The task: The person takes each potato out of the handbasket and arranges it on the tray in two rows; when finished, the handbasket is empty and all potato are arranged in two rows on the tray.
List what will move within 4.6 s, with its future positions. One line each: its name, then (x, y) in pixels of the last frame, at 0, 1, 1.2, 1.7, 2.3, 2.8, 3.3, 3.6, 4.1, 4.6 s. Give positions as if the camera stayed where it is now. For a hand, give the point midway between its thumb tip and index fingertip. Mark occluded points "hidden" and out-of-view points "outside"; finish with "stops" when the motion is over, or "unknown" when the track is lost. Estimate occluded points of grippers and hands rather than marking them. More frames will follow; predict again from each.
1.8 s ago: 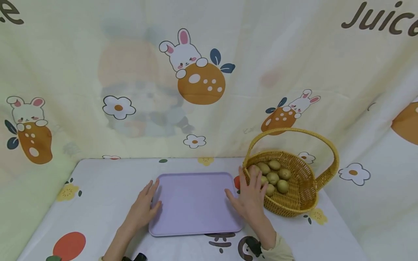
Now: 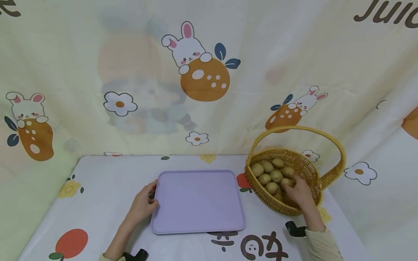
small yellow potato: (286, 184) (285, 182) (284, 180) (276, 175) (261, 171) (239, 173) (218, 179) (206, 181) (185, 185) (178, 185)
right hand: (292, 178) (292, 178) (292, 176) (284, 168) (270, 164) (246, 166) (224, 172) (212, 173) (192, 177) (186, 178)

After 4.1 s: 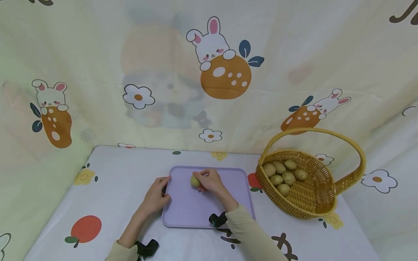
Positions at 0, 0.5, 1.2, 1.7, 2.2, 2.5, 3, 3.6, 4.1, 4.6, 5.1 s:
small yellow potato: (283, 189) (283, 189) (283, 189) (283, 189) (283, 189) (283, 189) (283, 189) (283, 189) (284, 188) (283, 183) (278, 175)
right hand: (203, 174) (198, 174) (199, 176) (204, 174) (229, 167) (247, 165) (282, 168) (291, 183) (289, 185) (288, 179) (282, 170)

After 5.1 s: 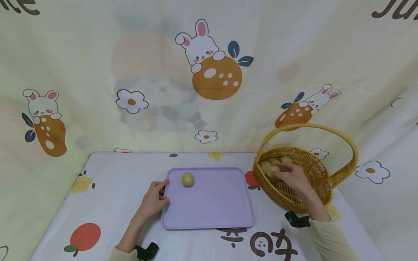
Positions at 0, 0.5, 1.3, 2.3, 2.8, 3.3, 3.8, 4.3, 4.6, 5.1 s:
small yellow potato: (274, 172) (269, 168) (250, 168) (206, 178) (201, 180) stops
right hand: (278, 167) (275, 164) (255, 165) (214, 176) (208, 178) (209, 177) (212, 177) (212, 177) (220, 173) (245, 166)

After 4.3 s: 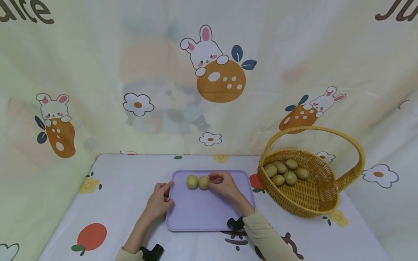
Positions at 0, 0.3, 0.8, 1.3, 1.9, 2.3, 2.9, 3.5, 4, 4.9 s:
small yellow potato: (290, 178) (290, 178) (290, 178) (290, 178) (290, 177) (290, 177) (289, 175) (282, 170) (269, 169) (235, 174)
right hand: (216, 179) (224, 175) (249, 169) (290, 162) (297, 175) (296, 175) (295, 172) (289, 168) (277, 167) (242, 172)

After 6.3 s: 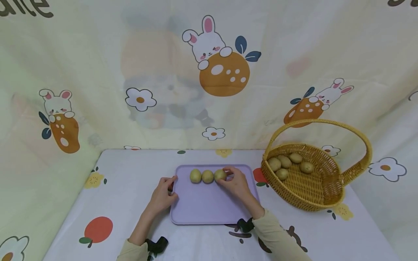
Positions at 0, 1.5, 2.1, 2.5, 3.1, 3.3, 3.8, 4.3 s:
small yellow potato: (281, 174) (281, 174) (281, 174) (283, 175) (283, 172) (282, 169) (272, 164) (244, 167)
right hand: (227, 174) (281, 157) (285, 166) (287, 169) (289, 169) (288, 165) (279, 161) (252, 164)

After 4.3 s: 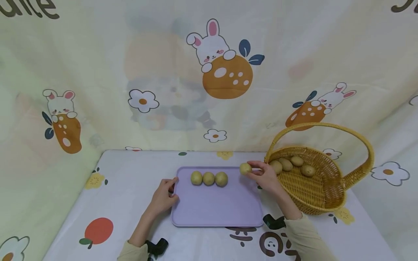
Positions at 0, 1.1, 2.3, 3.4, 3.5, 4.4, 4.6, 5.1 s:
small yellow potato: (246, 169) (234, 180) stops
right hand: (253, 167) (241, 178) (244, 174) (283, 163) (283, 163) (281, 167) (281, 167) (284, 163)

